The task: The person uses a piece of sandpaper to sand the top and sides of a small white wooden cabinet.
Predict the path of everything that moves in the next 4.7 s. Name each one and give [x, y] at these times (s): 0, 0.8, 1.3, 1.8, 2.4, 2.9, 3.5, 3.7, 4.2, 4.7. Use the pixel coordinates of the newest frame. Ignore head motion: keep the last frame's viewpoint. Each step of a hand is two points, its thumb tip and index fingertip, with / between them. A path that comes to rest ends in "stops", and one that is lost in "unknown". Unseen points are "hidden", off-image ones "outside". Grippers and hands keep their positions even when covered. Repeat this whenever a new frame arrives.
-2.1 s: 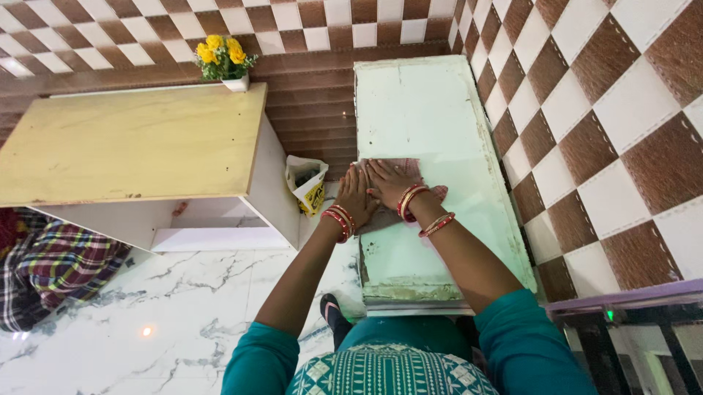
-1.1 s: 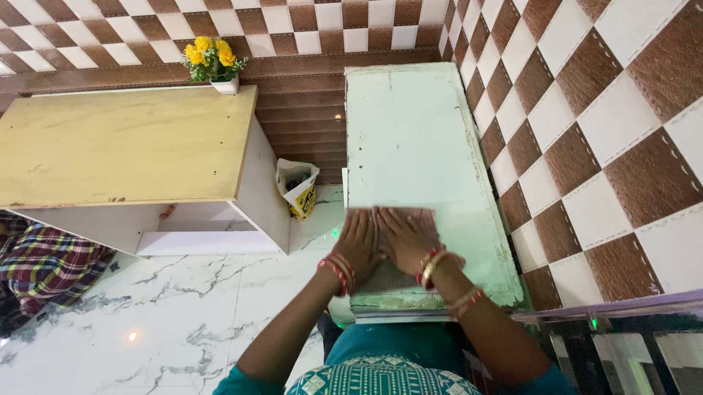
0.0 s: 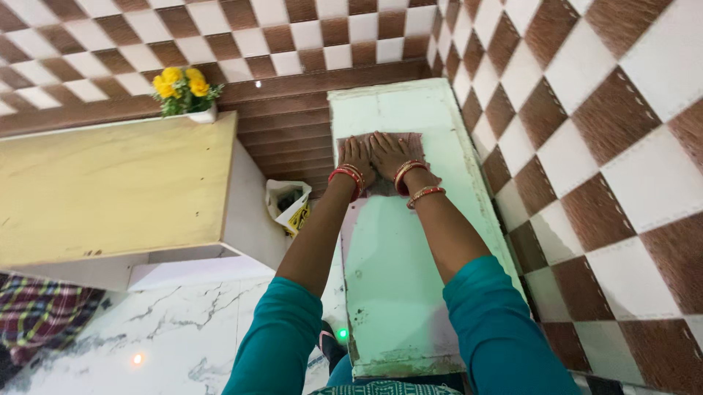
reddish-brown sandpaper sheet: [384, 162] [456, 215] [469, 314] [424, 332] [489, 334] [482, 338] [400, 301] [386, 254] [391, 161] [390, 192]
left hand: [371, 166]/[360, 142] [444, 214]/[439, 186] [455, 321]/[444, 278] [400, 360]/[387, 322] [457, 348]/[457, 315] [469, 361]/[446, 319] [385, 308]/[371, 273] [372, 256]/[364, 226] [381, 158]/[379, 137] [379, 189]/[376, 162]
right hand: [374, 158]/[373, 138] [451, 212]/[456, 187] [460, 319]/[468, 281] [412, 365]/[407, 319] [490, 363]/[485, 325] [475, 369]/[476, 322] [374, 312]/[374, 271] [368, 257]/[371, 225] [373, 154]/[383, 137] [372, 185]/[384, 166]

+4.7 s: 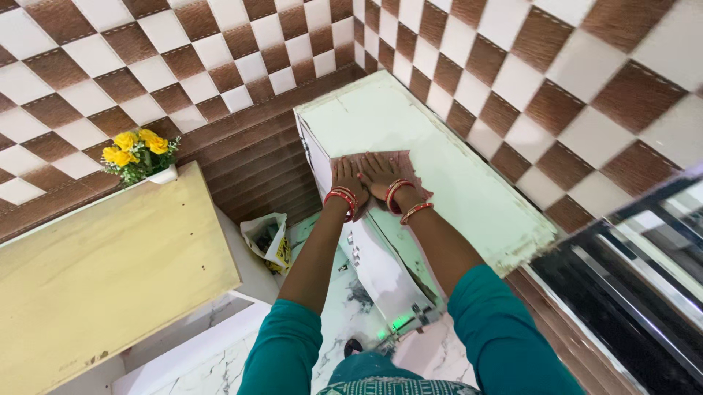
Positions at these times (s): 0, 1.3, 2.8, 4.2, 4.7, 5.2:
reddish-brown sandpaper sheet: [375, 180] [374, 188] [432, 141] [341, 139] [353, 164] [405, 235]
left hand: [362, 182]/[350, 162] [361, 190]/[355, 165] [421, 135]/[420, 120] [324, 141]/[308, 127] [340, 169]/[321, 156] [386, 244]/[372, 222]
right hand: [362, 177]/[364, 159] [359, 187]/[366, 167] [419, 131]/[427, 121] [325, 140]/[327, 125] [333, 168]/[334, 149] [385, 248]/[381, 220]

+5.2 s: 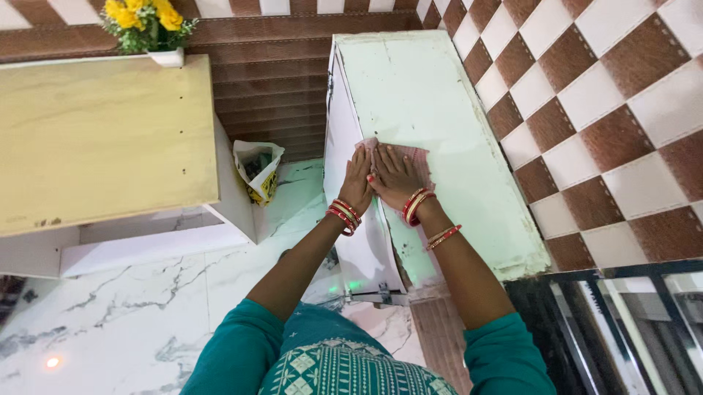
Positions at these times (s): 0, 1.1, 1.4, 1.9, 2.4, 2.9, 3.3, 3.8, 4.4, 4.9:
reddish-brown sandpaper sheet: [394, 173] [395, 226] [379, 193] [391, 239] [372, 175] [372, 178] [385, 238] [366, 175] [369, 158] [357, 98]
left hand: [373, 176]/[368, 150] [383, 223]/[369, 193] [370, 188]/[365, 153] [382, 233]/[400, 230] [357, 159]/[376, 155] [355, 176]/[378, 160] [378, 231]/[398, 229] [355, 163]/[377, 156] [354, 142]/[375, 136] [342, 87]/[360, 75]
right hand: [371, 177]/[377, 150] [386, 249]/[407, 218] [366, 194]/[393, 176] [391, 253]/[404, 232] [366, 184]/[384, 164] [367, 185]/[383, 163] [383, 251]/[401, 234] [363, 178]/[381, 161] [366, 158]/[381, 140] [343, 90]/[366, 78]

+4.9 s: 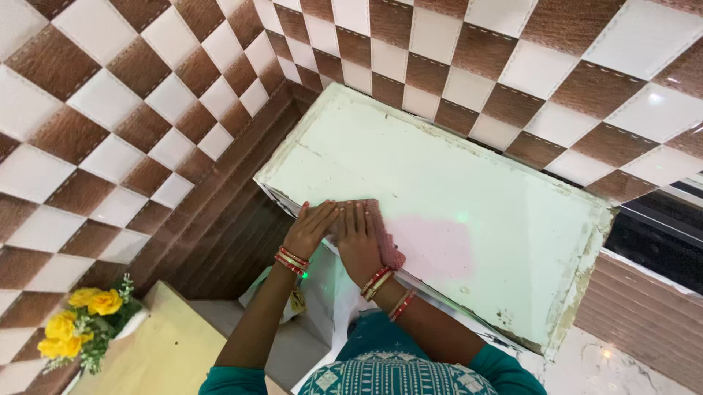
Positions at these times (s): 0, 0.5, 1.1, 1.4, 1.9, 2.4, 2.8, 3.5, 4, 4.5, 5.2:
reddish-brown sandpaper sheet: [351, 228] [307, 196] [361, 229] [383, 248] [445, 277] [489, 276] [513, 215] [479, 225] [359, 207] [331, 142] [430, 226]
left hand: [327, 228]/[335, 208] [281, 198]/[290, 180] [332, 229]/[344, 215] [366, 251]/[384, 237] [430, 293]/[454, 264] [497, 283]/[522, 256] [527, 219]/[547, 195] [489, 229]/[504, 202] [368, 207]/[370, 176] [338, 140]/[339, 113] [442, 239]/[450, 199]
right hand: [335, 235]/[344, 208] [293, 210]/[298, 180] [353, 245]/[353, 215] [391, 274]/[394, 243] [457, 308]/[469, 276] [491, 286]/[535, 268] [521, 220]/[553, 203] [483, 234]/[514, 212] [358, 215]/[377, 183] [333, 145]/[345, 122] [443, 236]/[460, 210]

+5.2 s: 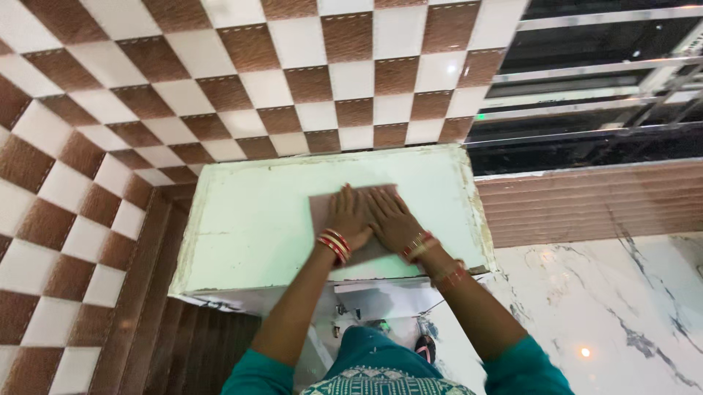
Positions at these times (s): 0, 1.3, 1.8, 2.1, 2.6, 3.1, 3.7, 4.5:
reddish-brown sandpaper sheet: [357, 223] [414, 170] [309, 182] [280, 230] [316, 233] [244, 209] [316, 167] [433, 215]
left hand: [372, 227]/[359, 192] [412, 173]/[406, 149] [306, 190]/[295, 170] [285, 240]/[265, 219] [311, 233]/[318, 220] [236, 202]/[231, 204] [305, 164]/[305, 166] [435, 204]/[437, 198]
right hand: [371, 224]/[370, 196] [415, 171]/[423, 150] [308, 184]/[311, 161] [286, 244]/[282, 217] [333, 242]/[341, 238] [237, 202]/[234, 194] [325, 167]/[329, 164] [448, 224]/[455, 221]

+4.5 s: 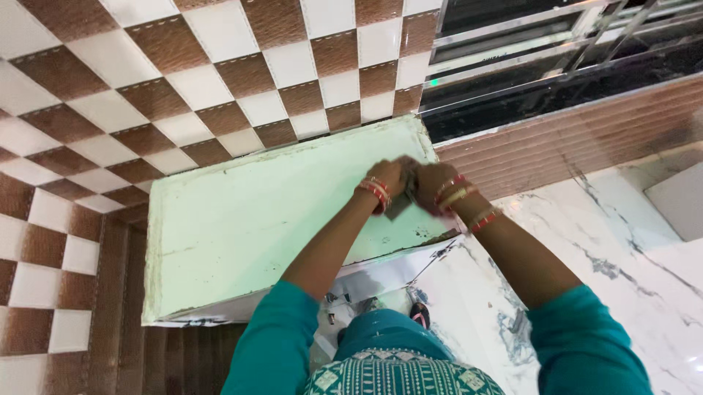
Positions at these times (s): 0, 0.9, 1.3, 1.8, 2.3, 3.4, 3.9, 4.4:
reddish-brown sandpaper sheet: [404, 187] [260, 255] [216, 243] [248, 273] [204, 263] [194, 214] [257, 230] [342, 244]
left hand: [404, 176]/[405, 169] [251, 248]/[246, 250] [201, 230]/[203, 241] [241, 267]/[234, 273] [192, 250]/[195, 260] [180, 216]/[182, 221] [258, 232]/[254, 219] [331, 263]/[328, 250]
right hand: [421, 192]/[427, 188] [278, 257]/[277, 252] [202, 236]/[196, 236] [251, 268]/[257, 261] [203, 265]/[190, 255] [184, 216]/[182, 207] [261, 236]/[253, 225] [363, 243]/[359, 234]

